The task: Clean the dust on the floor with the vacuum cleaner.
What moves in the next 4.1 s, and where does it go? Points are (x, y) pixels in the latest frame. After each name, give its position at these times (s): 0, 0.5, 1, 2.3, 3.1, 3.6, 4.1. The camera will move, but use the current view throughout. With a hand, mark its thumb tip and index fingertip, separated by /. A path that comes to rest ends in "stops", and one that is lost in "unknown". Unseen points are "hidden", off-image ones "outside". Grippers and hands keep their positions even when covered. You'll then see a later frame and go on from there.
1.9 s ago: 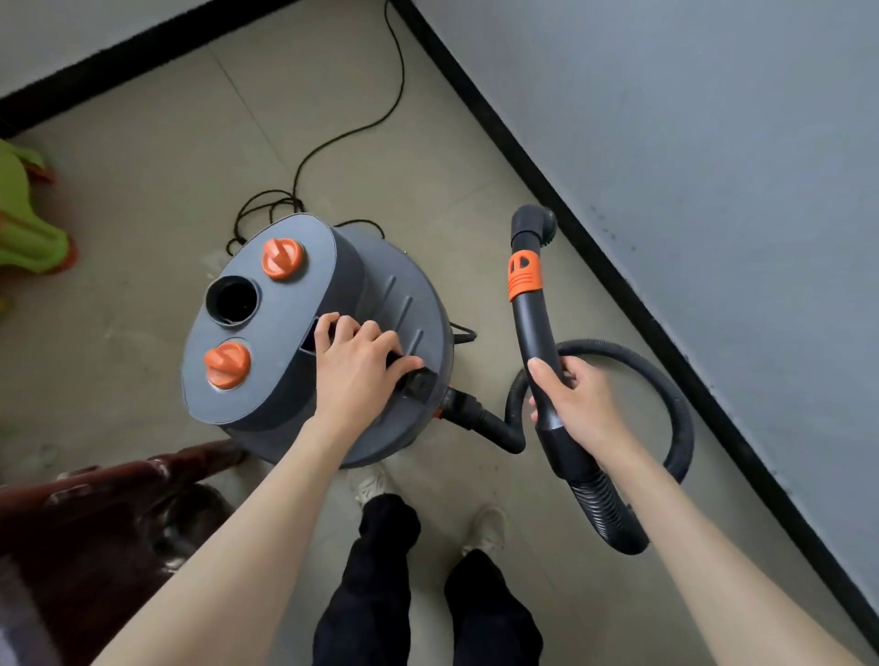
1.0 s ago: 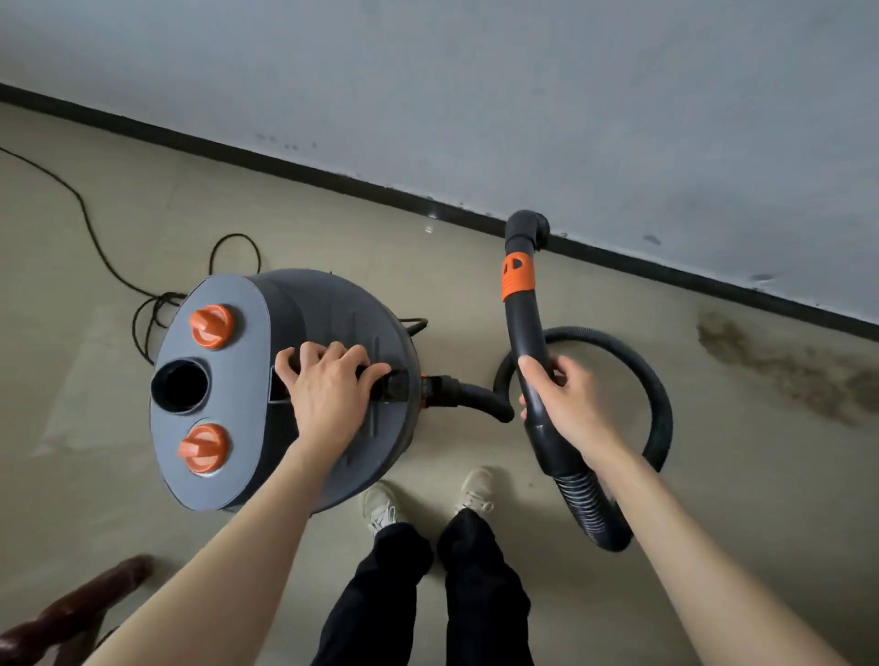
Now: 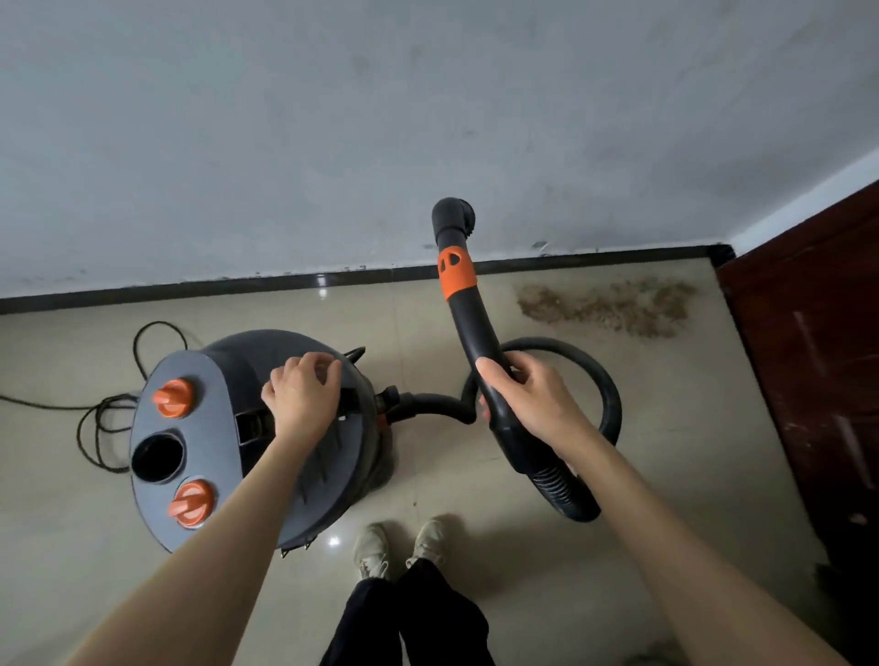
gray vacuum cleaner canister: (258, 439) (356, 406) (356, 406) (356, 406) (356, 406) (356, 406) hidden
black and orange vacuum wand with hose: (475, 330) (870, 250) outside (767, 263) (555, 353) (546, 335) (554, 327)
left hand: (333, 360)/(331, 361) (860, 167)/(856, 219) outside (739, 246)/(746, 253) (540, 340)/(533, 347) (535, 319)/(529, 326) (540, 310)/(537, 313)
right hand: (478, 361)/(480, 379) (878, 294)/(845, 333) outside (802, 278)/(809, 289) (577, 361)/(583, 354) (564, 343)/(569, 338) (565, 335)/(575, 336)

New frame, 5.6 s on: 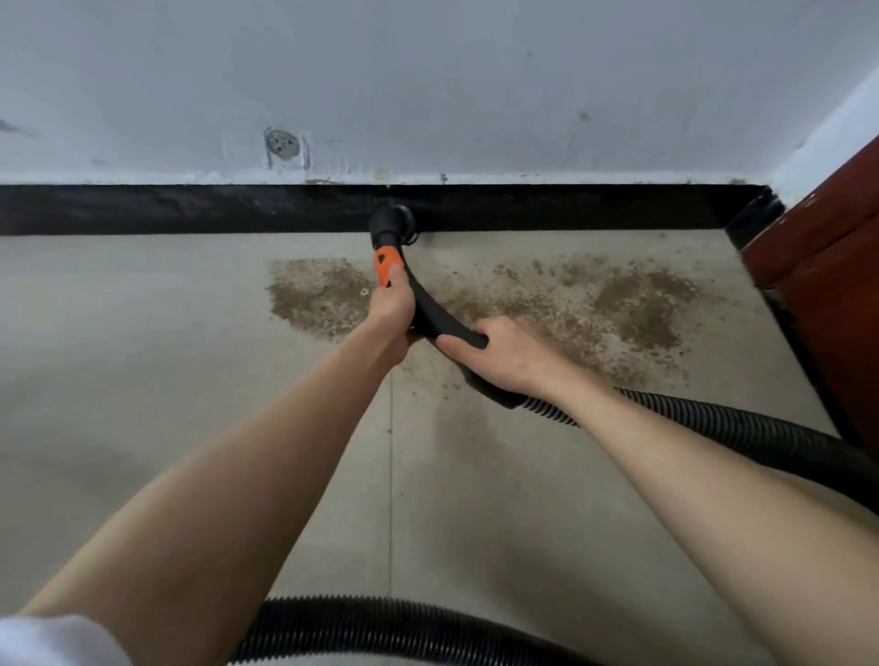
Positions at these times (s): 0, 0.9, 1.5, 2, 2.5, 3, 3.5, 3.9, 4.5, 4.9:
black and orange vacuum wand with hose: (429, 316) (254, 353) (331, 346) (454, 341) (422, 328) (517, 337) (547, 331) (384, 340) (229, 404) (263, 397)
left hand: (395, 263)/(400, 290) (217, 296)/(237, 328) (302, 292)/(312, 323) (431, 289)/(428, 318) (382, 283)/(385, 310) (481, 283)/(475, 312) (530, 283)/(523, 310) (356, 284)/(364, 313) (196, 350)/(219, 370) (231, 340)/(253, 362)
right hand: (434, 332)/(468, 361) (245, 368)/(303, 394) (330, 364)/(370, 392) (460, 360)/(489, 395) (435, 338)/(481, 358) (529, 351)/(557, 377) (561, 353)/(585, 383) (391, 362)/(437, 393) (219, 428)/(282, 454) (256, 423)/(310, 445)

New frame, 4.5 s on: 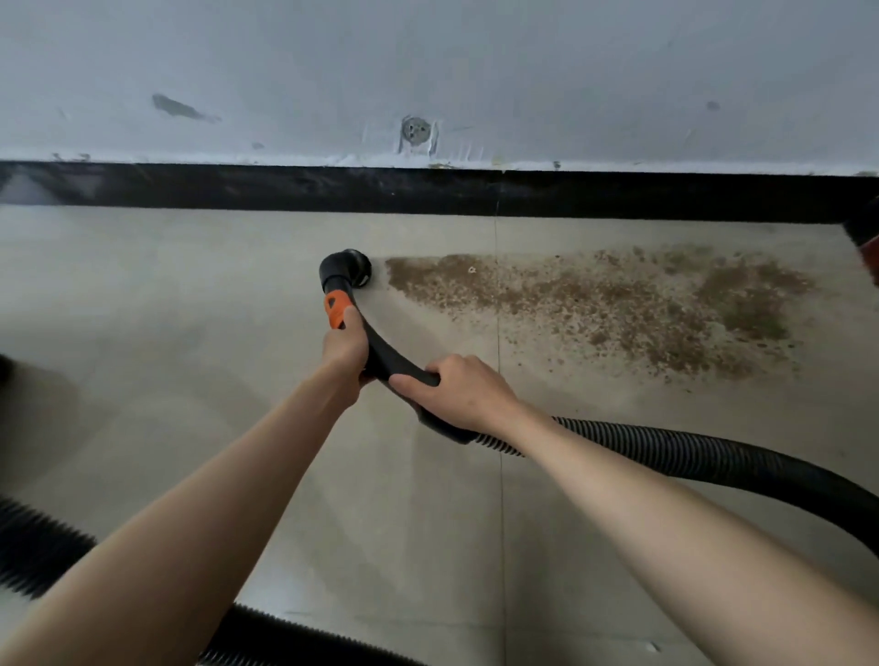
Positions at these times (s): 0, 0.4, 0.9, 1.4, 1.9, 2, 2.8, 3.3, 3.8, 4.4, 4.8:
black and orange vacuum wand with hose: (380, 356) (407, 353) (421, 346) (476, 341) (554, 339) (573, 339) (630, 339) (461, 352) (391, 381) (409, 374) (413, 391)
left hand: (351, 309)/(360, 330) (379, 302)/(387, 325) (396, 294)/(402, 318) (454, 286)/(457, 311) (532, 283)/(531, 307) (549, 284)/(548, 310) (613, 286)/(603, 311) (425, 284)/(427, 311) (360, 320)/(365, 337) (383, 312)/(387, 334) (389, 325)/(397, 347)
right hand: (388, 371)/(428, 401) (415, 370)/(449, 397) (427, 361)/(464, 393) (487, 355)/(518, 389) (572, 354)/(589, 392) (589, 355)/(613, 398) (639, 365)/(666, 397) (477, 382)/(501, 403) (396, 405)/(428, 425) (408, 400)/(444, 418) (417, 422)/(456, 439)

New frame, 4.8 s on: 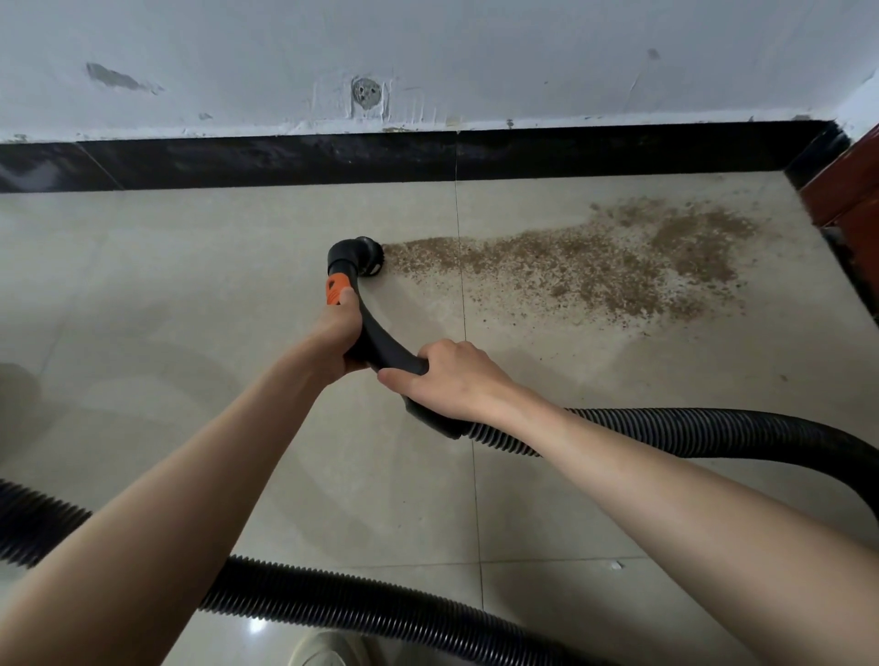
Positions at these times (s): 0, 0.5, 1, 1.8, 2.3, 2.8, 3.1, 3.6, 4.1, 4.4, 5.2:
black and orange vacuum wand with hose: (376, 345) (382, 313) (394, 341) (437, 322) (485, 317) (547, 312) (578, 308) (595, 302) (452, 313) (387, 357) (428, 351)
left hand: (349, 284)/(361, 309) (356, 252)/(373, 285) (368, 284)/(374, 305) (413, 260)/(421, 293) (462, 262)/(465, 288) (524, 256)/(524, 284) (557, 252)/(551, 277) (579, 244)/(570, 275) (424, 253)/(427, 286) (356, 298)/(359, 319) (401, 288)/(415, 319)
right hand: (378, 368)/(419, 385) (379, 330)/(414, 352) (396, 368)/(435, 386) (440, 341)/(471, 364) (493, 337)/(518, 363) (559, 329)/(577, 363) (588, 323)/(612, 359) (598, 317)/(632, 351) (462, 333)/(488, 362) (396, 383)/(435, 398) (435, 376)/(471, 390)

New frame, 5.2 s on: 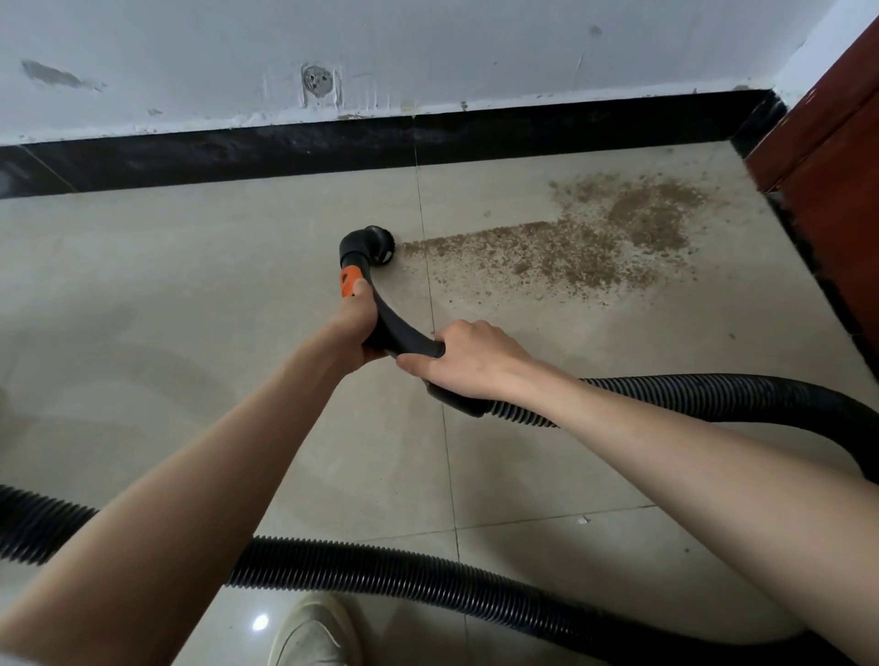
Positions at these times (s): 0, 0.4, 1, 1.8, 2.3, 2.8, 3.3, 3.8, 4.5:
black and orange vacuum wand with hose: (391, 331) (431, 331) (496, 328) (561, 306) (573, 309) (586, 310) (567, 305) (430, 363) (420, 356)
left hand: (361, 272)/(380, 302) (399, 273)/(410, 301) (463, 274)/(466, 296) (533, 252)/(529, 276) (550, 258)/(548, 284) (563, 261)/(549, 285) (553, 260)/(550, 282) (399, 305)/(410, 332) (402, 304)/(412, 327)
right hand: (395, 353)/(434, 365) (441, 353)/(475, 373) (506, 348)/(530, 375) (578, 323)/(594, 354) (591, 330)/(602, 346) (589, 327)/(627, 346) (570, 326)/(608, 341) (448, 396)/(493, 392) (421, 386)/(472, 401)

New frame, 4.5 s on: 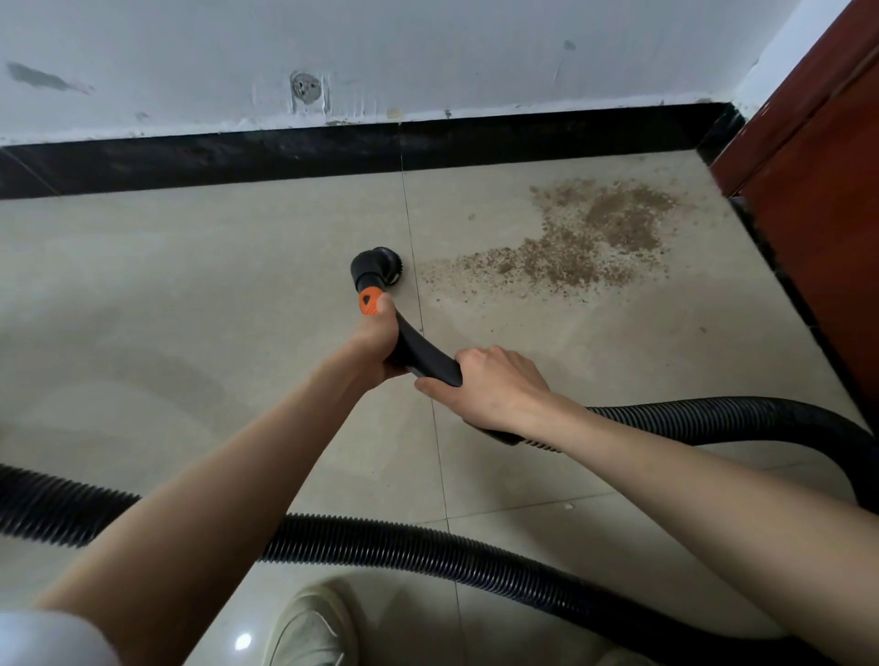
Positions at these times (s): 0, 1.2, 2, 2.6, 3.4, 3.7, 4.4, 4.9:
black and orange vacuum wand with hose: (411, 349) (501, 335) (545, 327) (562, 309) (572, 336) (581, 321) (595, 358) (615, 386)
left hand: (393, 300)/(402, 322) (481, 289)/(485, 309) (525, 280)/(523, 305) (547, 256)/(545, 284) (554, 288)/(554, 313) (564, 271)/(563, 296) (573, 305)/(580, 335) (595, 330)/(598, 360)
right hand: (413, 375)/(462, 389) (509, 358)/(553, 376) (557, 350)/(600, 371) (568, 326)/(603, 352) (584, 361)/(629, 381) (588, 342)/(627, 365) (604, 386)/(652, 410) (627, 421)/(668, 442)

